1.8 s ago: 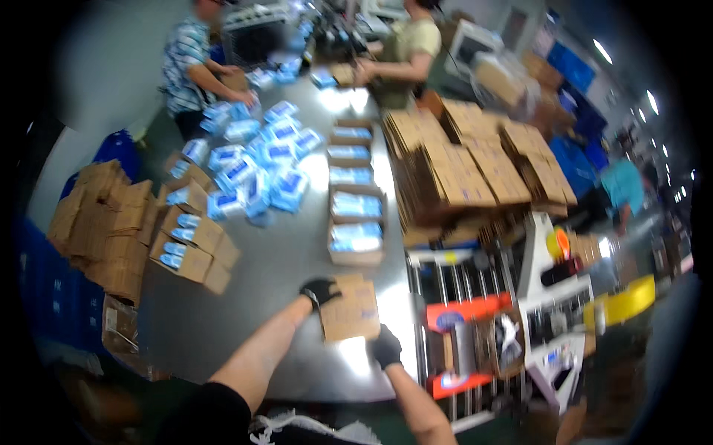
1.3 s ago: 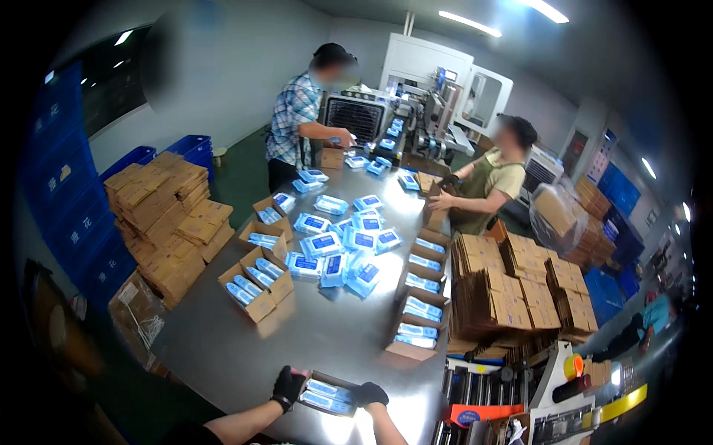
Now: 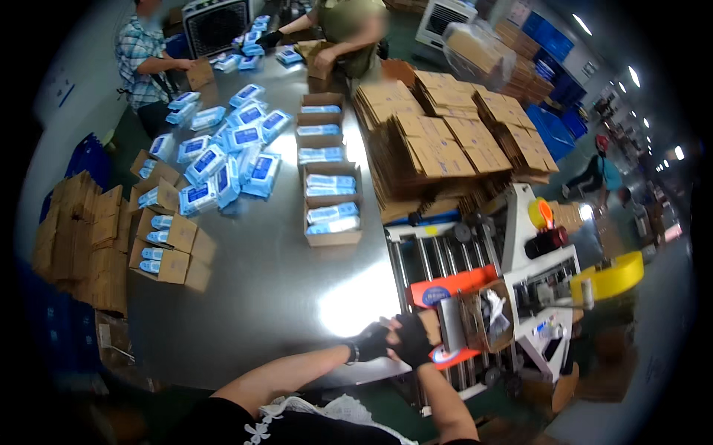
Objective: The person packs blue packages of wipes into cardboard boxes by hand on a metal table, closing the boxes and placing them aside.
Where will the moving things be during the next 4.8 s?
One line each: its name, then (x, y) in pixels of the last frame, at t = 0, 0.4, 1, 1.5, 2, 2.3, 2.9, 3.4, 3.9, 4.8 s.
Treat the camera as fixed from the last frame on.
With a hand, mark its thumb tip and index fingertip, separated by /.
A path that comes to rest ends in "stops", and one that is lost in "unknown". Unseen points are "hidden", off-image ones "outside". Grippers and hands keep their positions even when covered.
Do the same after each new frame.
small cardboard box of wipes: (418, 330) (433, 318) hidden hidden hidden hidden hidden hidden hidden hidden
small cardboard box of wipes: (332, 220) (332, 220) (341, 227) (312, 319) (309, 354) (316, 357) (326, 362) (422, 332) hidden hidden
small cardboard box of wipes: (331, 184) (331, 184) (343, 187) (319, 287) (300, 315) (300, 315) (300, 315) (300, 315) (285, 340) (421, 334)
small cardboard box of wipes: (321, 155) (321, 155) (336, 169) (311, 253) (289, 275) stops
small cardboard box of wipes: (319, 130) (319, 130) (336, 138) (310, 216) (282, 240) stops
small cardboard box of wipes: (321, 108) (321, 108) (334, 112) (306, 182) (287, 203) stops
left hand: (392, 351)/(399, 341) (328, 194)/(331, 175) (329, 127)/(333, 127) (300, 200)/(303, 201) (280, 338)/(266, 326) (303, 345)/(297, 329) (318, 369)/(300, 348) (327, 345)/(313, 344) (276, 353)/(270, 346) (277, 286)/(257, 291)
right hand: (389, 346)/(391, 329) (395, 291)/(405, 272) (339, 205)/(335, 207) (308, 304)/(308, 301) (341, 351)/(346, 345) (329, 354)/(333, 353) (348, 352)/(359, 341) (426, 341)/(430, 325) (287, 350)/(293, 344) (396, 345)/(409, 324)

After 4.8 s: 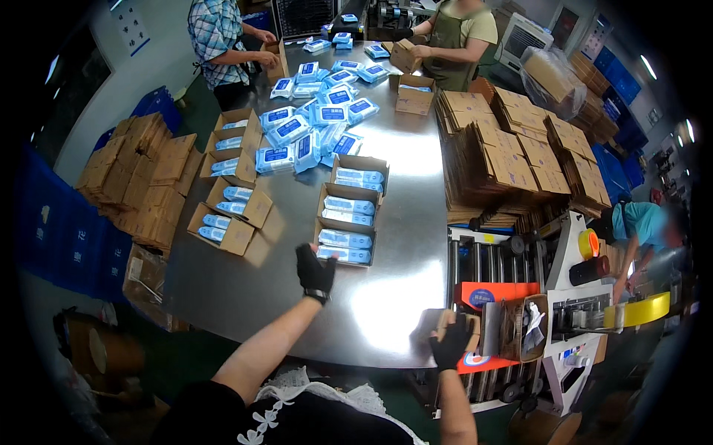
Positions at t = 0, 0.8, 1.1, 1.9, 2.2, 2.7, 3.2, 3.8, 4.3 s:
small cardboard box of wipes: (344, 247) (318, 287) (335, 304) hidden hidden hidden hidden hidden hidden
small cardboard box of wipes: (349, 210) (349, 210) (349, 210) (323, 305) (321, 312) (324, 319) (433, 325) hidden hidden
small cardboard box of wipes: (359, 177) (359, 177) (359, 177) (359, 177) (359, 177) (359, 177) (359, 177) (331, 254) (318, 295)
left hand: (335, 253)/(315, 253) (307, 298)/(296, 279) (318, 308)/(319, 300) (309, 325)/(304, 320) (315, 340)/(318, 334) (315, 310)/(314, 296) (357, 282)/(365, 264) (318, 271)/(315, 258) (310, 305)/(306, 292)
right hand: (432, 335)/(449, 316) (313, 293)/(314, 283) (297, 306)/(303, 283) (336, 327)/(348, 304) (322, 338)/(323, 321) (309, 317)/(307, 302) (391, 339)/(400, 319) (366, 320)/(380, 300) (324, 312)/(326, 294)

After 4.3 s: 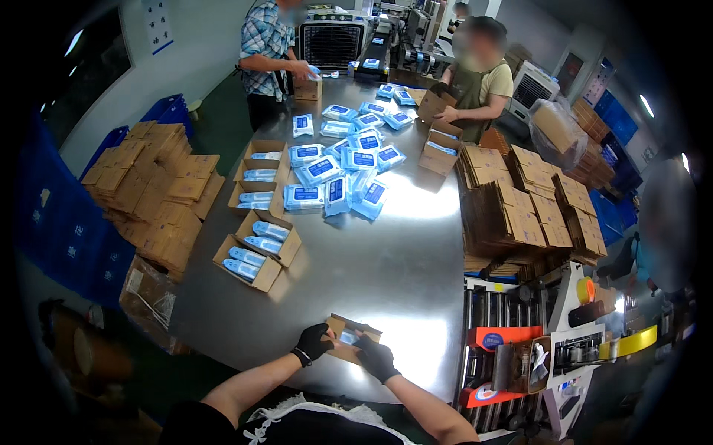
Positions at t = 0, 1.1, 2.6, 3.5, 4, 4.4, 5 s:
small cardboard box of wipes: (351, 338) (477, 370) hidden hidden hidden hidden hidden
small cardboard box of wipes: (246, 265) (259, 278) (477, 366) hidden hidden hidden hidden
small cardboard box of wipes: (269, 238) (269, 238) (262, 249) (357, 342) (385, 351) (481, 366) hidden
small cardboard box of wipes: (255, 201) (255, 201) (255, 201) (255, 201) (255, 201) (255, 201) (234, 220)
left hand: (337, 346)/(333, 333) (292, 288)/(290, 292) (312, 254)/(298, 245) (342, 362)/(348, 343) (371, 358)/(370, 352) (346, 367)/(343, 353) (234, 223)/(227, 205)
right hand: (352, 353)/(354, 336) (437, 366)/(447, 352) (454, 367)/(461, 349) (360, 356)/(368, 341) (355, 356)/(366, 340) (462, 364)/(478, 345) (326, 329)/(335, 305)

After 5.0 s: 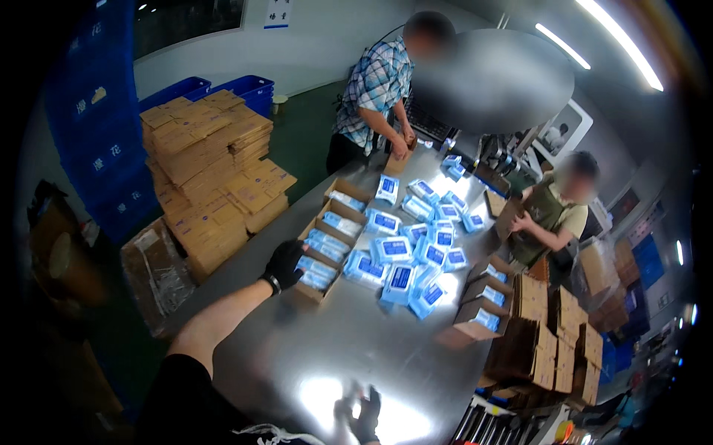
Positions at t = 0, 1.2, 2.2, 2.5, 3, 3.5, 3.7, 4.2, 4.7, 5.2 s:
small cardboard box of wipes: (312, 275) (329, 399) outside outside outside outside outside outside outside outside
small cardboard box of wipes: (326, 246) (335, 375) (376, 419) stops
small cardboard box of wipes: (340, 224) (347, 343) (393, 390) stops
small cardboard box of wipes: (349, 200) (337, 305) (405, 356) stops
left hand: (303, 268)/(306, 249) (343, 335)/(343, 328) outside outside/(352, 437) outside/(349, 430) outside/(356, 444) outside/(364, 444) outside/(365, 438) (363, 431)/(351, 416) outside
right hand: (344, 404)/(363, 389) (338, 393)/(335, 390) outside outside outside outside outside outside outside outside

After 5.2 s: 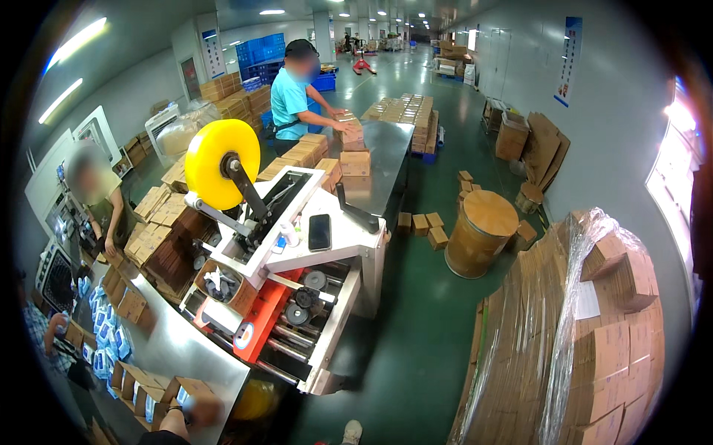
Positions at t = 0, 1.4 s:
left hand: (216, 407)/(207, 413) (199, 412)/(188, 407)
right hand: (392, 394)/(395, 391) outside

